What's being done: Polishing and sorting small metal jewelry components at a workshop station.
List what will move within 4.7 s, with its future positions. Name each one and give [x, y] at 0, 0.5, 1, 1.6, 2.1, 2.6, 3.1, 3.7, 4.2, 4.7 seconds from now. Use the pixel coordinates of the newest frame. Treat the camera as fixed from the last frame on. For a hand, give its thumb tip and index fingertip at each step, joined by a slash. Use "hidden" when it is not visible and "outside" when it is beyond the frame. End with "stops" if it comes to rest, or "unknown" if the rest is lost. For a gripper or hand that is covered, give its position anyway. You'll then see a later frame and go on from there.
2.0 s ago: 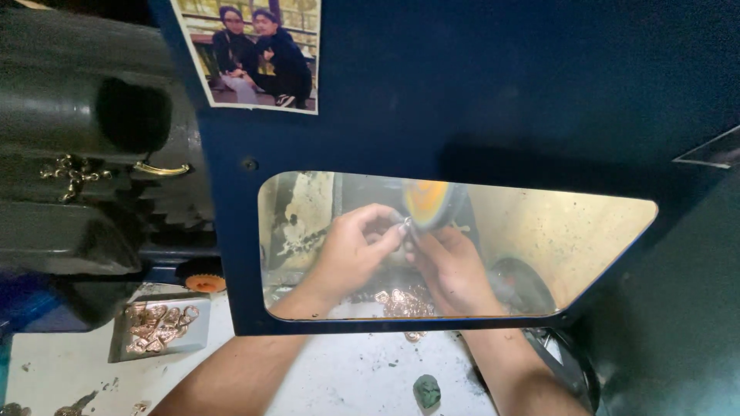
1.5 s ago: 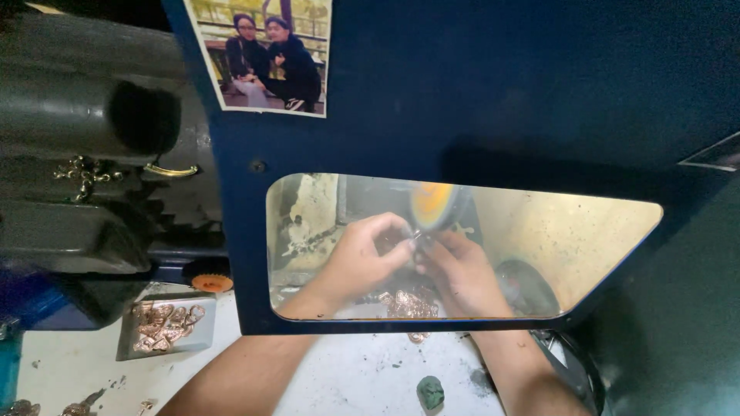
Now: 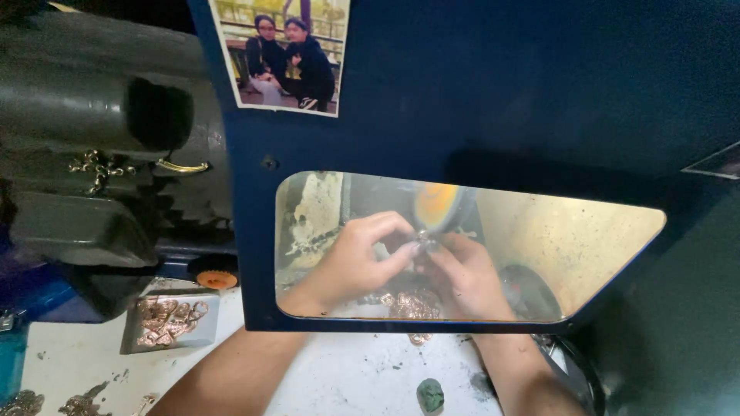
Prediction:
left hand: [414, 246]/[417, 244] [417, 246]/[419, 238] [426, 235]/[427, 232] [425, 232]/[427, 231] [414, 241]/[421, 235] [425, 236]/[430, 241] [420, 224]/[428, 228] [426, 237]/[429, 236] [424, 232]/[427, 230] [423, 244]/[421, 237]
right hand: [422, 248]/[425, 250] [420, 246]/[421, 251] [424, 238]/[421, 231] [428, 238]/[422, 240] [429, 251]/[432, 248] [433, 255]/[430, 248] [428, 236]/[438, 245] [430, 242]/[436, 254] [436, 238]/[439, 245] [433, 245]/[434, 252]

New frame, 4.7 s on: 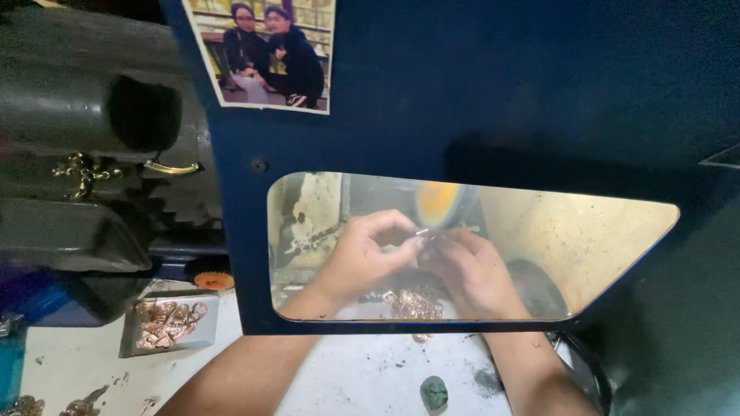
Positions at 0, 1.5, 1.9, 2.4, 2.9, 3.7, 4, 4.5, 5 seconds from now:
pile of rose-gold jewelry links: [414, 306] [414, 306] [414, 306] [414, 306] [414, 306] [414, 308] [420, 319] [409, 323] [404, 334]
left hand: [423, 241]/[421, 234] [415, 263]/[417, 262] [413, 253]/[410, 259] [407, 241]/[404, 244] [409, 262]/[402, 254] outside/[321, 415] outside/[322, 410] outside/[321, 410] outside
right hand: [434, 242]/[435, 248] [445, 313]/[432, 314] [454, 307]/[451, 311] [451, 274]/[439, 264] [422, 316]/[420, 311] [434, 339]/[423, 297] [456, 341]/[440, 307] [403, 339]/[398, 297] [396, 369]/[410, 305]

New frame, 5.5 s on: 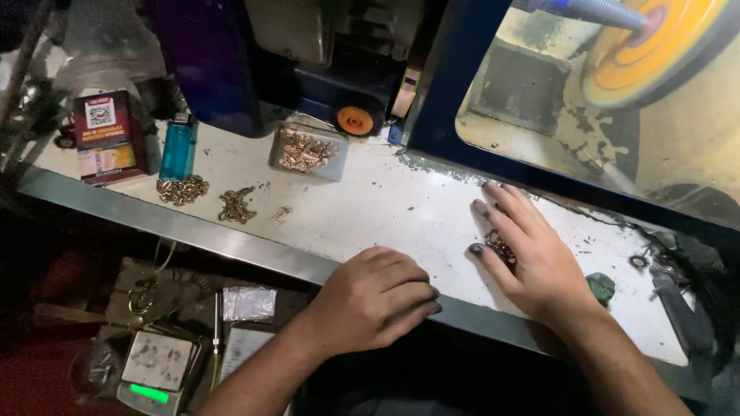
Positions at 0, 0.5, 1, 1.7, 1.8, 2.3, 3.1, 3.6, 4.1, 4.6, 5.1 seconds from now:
pile of rose-gold jewelry links: [499, 245] [450, 217] [399, 190] [419, 186] [419, 186] [419, 186] [426, 191] [432, 193] [442, 208] [514, 234] [521, 218]
thin gold chain: [236, 207] [236, 207] [236, 207] [240, 212] [237, 210] [493, 273] [540, 247] [540, 247] [540, 247] [540, 247] hidden
green polishing compound lump: [599, 288] [599, 288] [599, 288] [599, 288] [599, 288] [599, 288] [613, 274] [608, 282] [599, 287] hidden hidden
left hand: [439, 302]/[431, 293] [286, 261]/[285, 256] [257, 249]/[254, 238] [234, 225]/[228, 198] [235, 218]/[230, 197] [445, 288]/[441, 238] [450, 237]/[457, 196] [444, 236]/[438, 167] [450, 249]/[451, 198] [522, 254]/[550, 213] [586, 231]/[596, 195]
right hand: [482, 251]/[482, 206] [467, 249]/[445, 216] [388, 196]/[373, 160] [467, 238]/[456, 217] [493, 243]/[480, 227] [499, 245]/[467, 251] [626, 278]/[618, 274] [599, 271]/[603, 252] [586, 273]/[591, 254] [554, 280]/[567, 249] [589, 221]/[591, 209]

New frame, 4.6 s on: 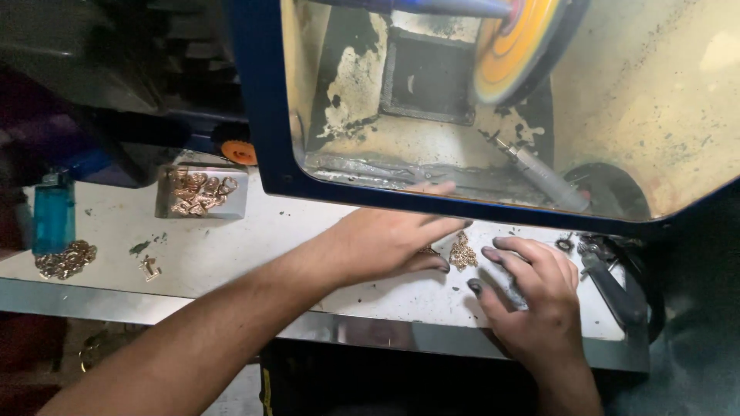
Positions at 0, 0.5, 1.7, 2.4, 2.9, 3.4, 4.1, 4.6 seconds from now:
thin gold chain: [462, 252] hidden [465, 189] [506, 235] [503, 239] [510, 240] [504, 243] [524, 250]
left hand: [443, 265]/[463, 220] [495, 237]/[506, 194] [427, 173]/[450, 160] [488, 237]/[480, 231] [508, 237]/[501, 222] [486, 224]/[492, 208] [486, 225]/[508, 226] [510, 247]/[505, 234]
right hand: [483, 284]/[488, 252] [505, 220]/[505, 207] [551, 237]/[565, 193] [547, 234]/[529, 233] [497, 246]/[516, 236] [528, 252]/[526, 249] [526, 250]/[536, 249] [543, 258]/[545, 238]

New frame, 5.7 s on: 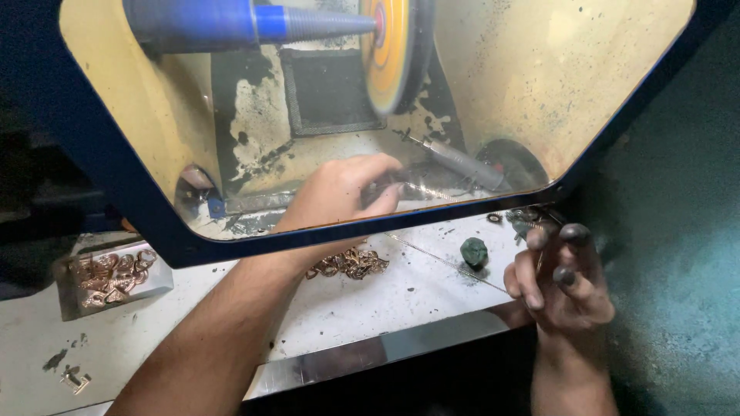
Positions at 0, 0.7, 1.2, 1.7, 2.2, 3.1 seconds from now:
thin gold chain: [445, 259] [419, 251] [424, 252] [431, 255] [422, 246] [380, 183]
left hand: [396, 192]/[400, 179] [417, 214]/[428, 207] [412, 213]/[416, 210] [406, 218]/[412, 209] [394, 193]/[391, 176] [349, 140]/[348, 134]
right hand: [562, 276]/[565, 232] [423, 223]/[421, 199] [449, 229]/[446, 215] [450, 243]/[455, 225] [467, 257]/[462, 230] [382, 136]/[404, 119]

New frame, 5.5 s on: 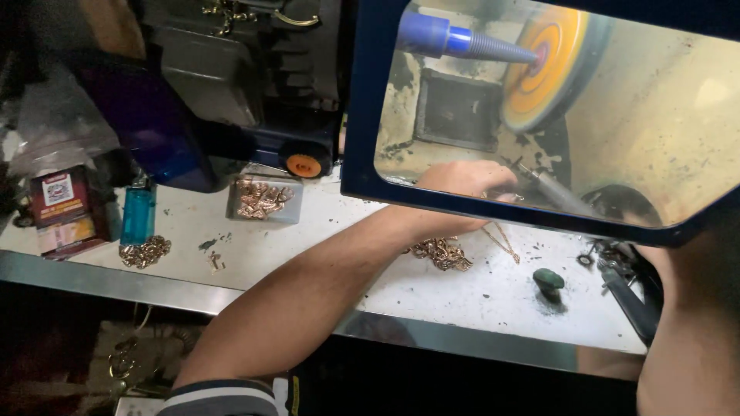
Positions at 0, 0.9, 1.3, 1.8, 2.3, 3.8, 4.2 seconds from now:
left hand: [511, 199]/[509, 192] [501, 243]/[520, 204] [131, 215]/[111, 192] [64, 211]/[57, 174] [260, 321]/[251, 304] [95, 134]/[81, 99] [143, 133]/[87, 66]

